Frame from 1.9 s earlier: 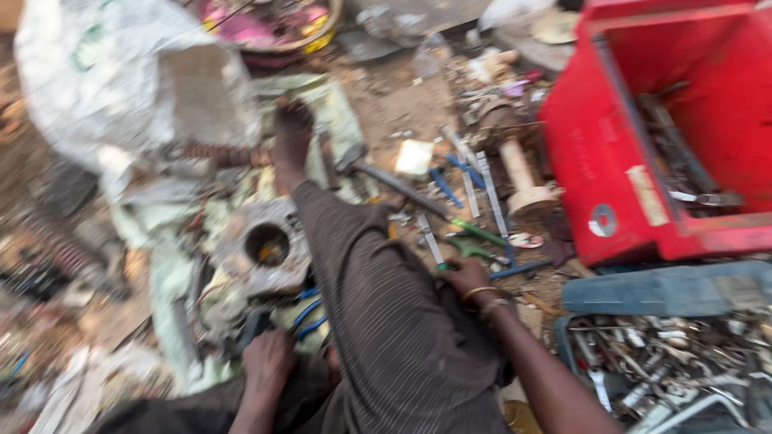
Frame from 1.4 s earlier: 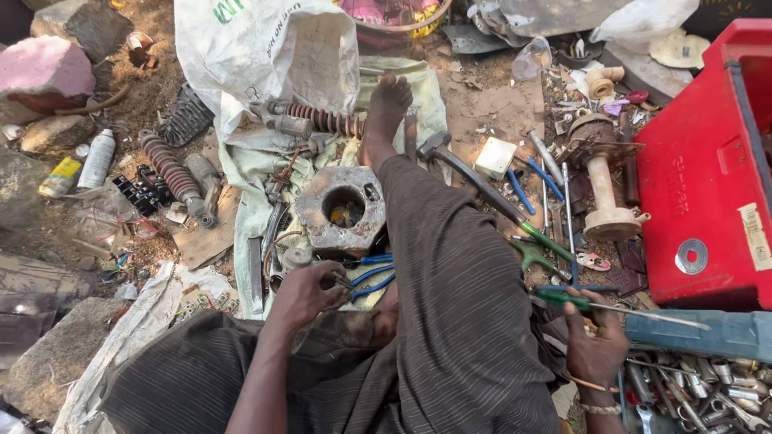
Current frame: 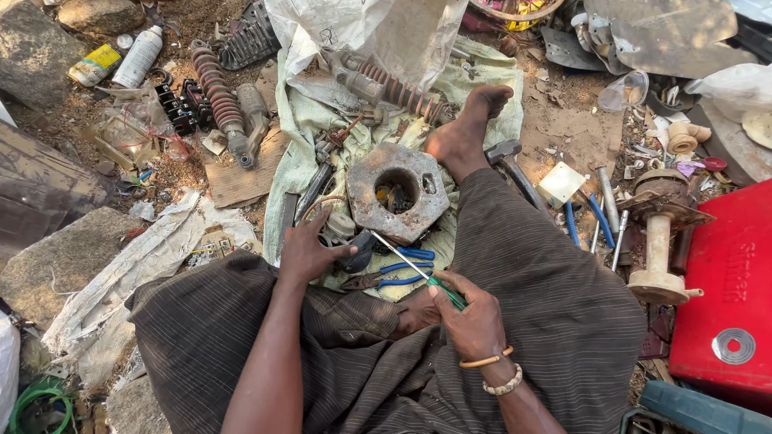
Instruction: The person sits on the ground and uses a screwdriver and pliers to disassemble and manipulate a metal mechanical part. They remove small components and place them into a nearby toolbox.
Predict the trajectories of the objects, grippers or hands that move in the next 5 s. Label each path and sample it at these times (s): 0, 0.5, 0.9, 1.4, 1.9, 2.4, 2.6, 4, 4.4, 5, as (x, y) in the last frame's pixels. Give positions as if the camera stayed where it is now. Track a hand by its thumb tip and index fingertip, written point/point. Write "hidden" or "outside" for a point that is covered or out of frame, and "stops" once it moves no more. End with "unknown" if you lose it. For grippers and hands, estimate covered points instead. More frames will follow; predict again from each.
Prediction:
green-handled screwdriver: (422, 274) (431, 274) (416, 276) (405, 270) (399, 265) (396, 262) (399, 267) (398, 242) (401, 248) (409, 256)
black plastic cover: (358, 251) (357, 248) (349, 242) (352, 242) (352, 238) (352, 237) (359, 245) (366, 233) (372, 238) (375, 243)
grey metal carburetor: (332, 225) (341, 226) (328, 225) (324, 225) (322, 219) (322, 213) (323, 217) (326, 201) (328, 206) (334, 210)
left hand: (360, 258)/(327, 209) (348, 240)/(319, 210) (334, 218)/(315, 209) (334, 211)/(312, 209) (333, 209)/(312, 208) (334, 210)/(318, 212) (334, 213)/(322, 217) (346, 207)/(328, 205) stops
right hand: (429, 289)/(436, 273) (440, 290)/(442, 277) (427, 291)/(431, 276) (416, 286)/(421, 271) (410, 282)/(416, 267) (409, 282)/(412, 263) (415, 276)/(411, 269) (420, 282)/(410, 251) (407, 257)/(409, 255) (424, 258)/(425, 256)

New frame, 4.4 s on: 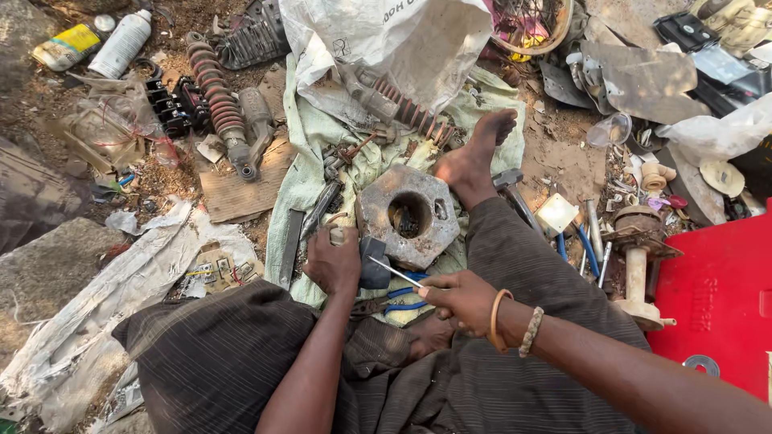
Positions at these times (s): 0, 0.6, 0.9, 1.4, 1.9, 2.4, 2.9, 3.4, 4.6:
green-handled screwdriver: (417, 285) (422, 291) (417, 290) (425, 266) (428, 264) (427, 276) (423, 295) (427, 294) (433, 301)
black plastic cover: (374, 263) (376, 268) (371, 266) (378, 248) (383, 247) (382, 258) (383, 272) stops
grey metal carburetor: (343, 234) (346, 238) (340, 236) (346, 219) (350, 217) (348, 229) (349, 241) stops
right hand: (422, 294)/(419, 288) (437, 294)/(433, 289) (429, 328)/(424, 288) (447, 317)/(433, 287) (438, 308)/(434, 285) (435, 311)/(432, 285) (433, 329)/(431, 289) (433, 305)/(435, 296) (435, 304)/(434, 295)

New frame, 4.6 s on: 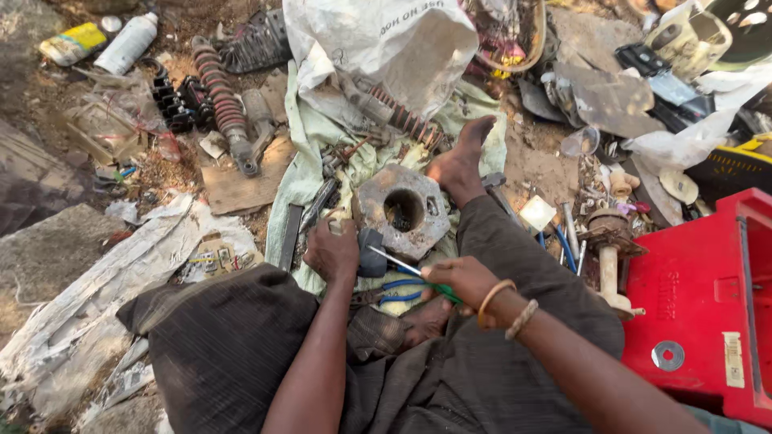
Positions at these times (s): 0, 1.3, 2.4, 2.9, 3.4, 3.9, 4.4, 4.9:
green-handled screwdriver: (421, 276) (418, 254) (415, 258) (415, 257) (421, 244) (419, 245) (415, 267) (416, 253)
black plastic cover: (372, 253) (371, 255) (364, 250) (367, 244) (375, 233) (371, 236) (365, 254) (367, 244)
grey metal carburetor: (339, 227) (341, 241) (341, 231) (344, 226) (351, 215) (348, 219) (337, 239) hidden
left hand: (345, 224)/(330, 224) (368, 289)/(367, 223) (370, 285)/(364, 218) (365, 281)/(365, 215) (372, 278)/(369, 210) (369, 272)/(366, 209) (363, 273)/(360, 208) (369, 286)/(360, 222)
right hand: (423, 278)/(422, 271) (433, 254)/(445, 239) (427, 268)/(433, 255) (443, 288)/(431, 257) (437, 272)/(422, 246) (427, 263)/(424, 240) (419, 263)/(418, 256) (419, 267)/(424, 258)

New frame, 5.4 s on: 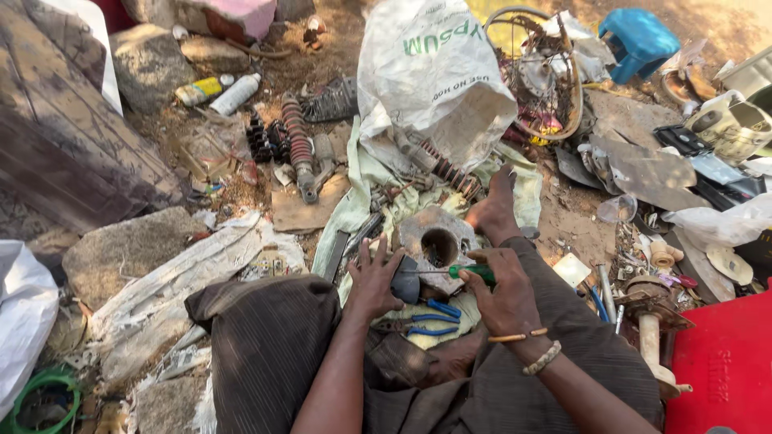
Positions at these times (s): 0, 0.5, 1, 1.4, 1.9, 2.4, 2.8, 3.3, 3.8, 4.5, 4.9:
green-handled screwdriver: (448, 271) (449, 268) (446, 264) (446, 271) (438, 271) (447, 268) (485, 277) (509, 294) (497, 289) (490, 307) (471, 306)
black plastic cover: (405, 280) (404, 266) (403, 263) (405, 269) (402, 267) (405, 264) (404, 244) (350, 235) hidden hidden hidden
grey metal carburetor: hidden hidden hidden hidden hidden hidden (372, 278) (372, 278) (372, 278) (377, 265) (377, 259)
left hand: (403, 310)/(404, 248) (398, 296)/(400, 235) (401, 298)/(398, 235) (400, 298)/(399, 235) (401, 299)/(398, 236) (403, 300)/(397, 237) (417, 279)/(385, 221) (364, 274)/(315, 202) (23, 322)/outside (369, 278)/(358, 260) (384, 280)/(362, 239)
right hand: (459, 276)/(472, 261) (455, 276)/(475, 266) (460, 277)/(475, 273) (457, 275)/(467, 271) (458, 279)/(457, 269) (456, 281)/(465, 265) (508, 293)/(514, 281) (538, 317)/(528, 317) (528, 308)/(518, 309) (489, 332)/(484, 328) (478, 333)/(473, 328)

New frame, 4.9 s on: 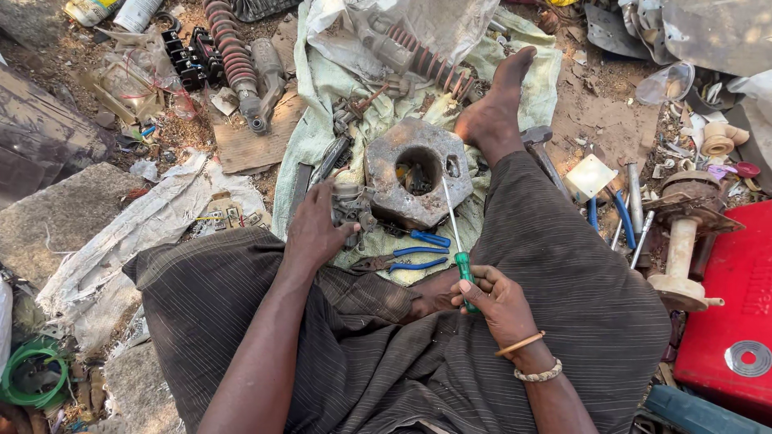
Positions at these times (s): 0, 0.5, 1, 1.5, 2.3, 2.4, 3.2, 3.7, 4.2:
green-handled screwdriver: (460, 248) (461, 241) (398, 297) (407, 304) stops
grey metal carburetor: (346, 207) (339, 202) (332, 194) (445, 188) (433, 171) (429, 165) (432, 178) (432, 175) (428, 171)
hammer with metal handle: (554, 176) (554, 176) (554, 176) (554, 176) (589, 158) (608, 136) (476, 168) (477, 153) (492, 127)
left hand: (357, 230)/(327, 184) (374, 225)/(310, 177) (366, 214)/(303, 174) (436, 224)/(426, 162) (444, 199)/(418, 133) (446, 193)/(411, 135) (439, 207)/(415, 144) stops
right hand: (466, 282)/(462, 272) (471, 274)/(467, 265) (427, 318)/(430, 306) (571, 194)/(576, 196) (573, 185)/(573, 193) (594, 171)/(597, 185) (495, 210)/(480, 220) (498, 220)/(496, 206) (512, 212)/(506, 200)

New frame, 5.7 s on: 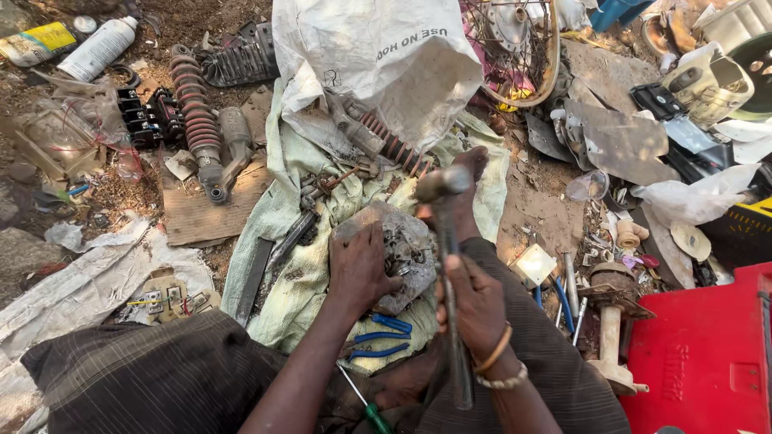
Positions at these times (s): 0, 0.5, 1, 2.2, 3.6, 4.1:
green-handled screwdriver: (365, 404) (365, 404) (365, 404) (365, 404) (400, 358) (527, 305)
grey metal carburetor: (393, 253) (400, 250) (397, 247) (372, 258) (453, 266) (400, 247)
hammer with metal handle: (452, 283) (453, 323) (449, 323) hidden hidden hidden
left hand: (402, 285)/(375, 221) (405, 283)/(379, 219) (401, 284)/(373, 220) (351, 253)/(339, 244) (378, 330)/(365, 285) (421, 268)/(413, 221)
right hand: (452, 260)/(435, 262) (456, 299)/(442, 298) (457, 300)/(443, 296) (594, 337)/(594, 326) (398, 371)/(408, 354) (541, 319)/(562, 312)

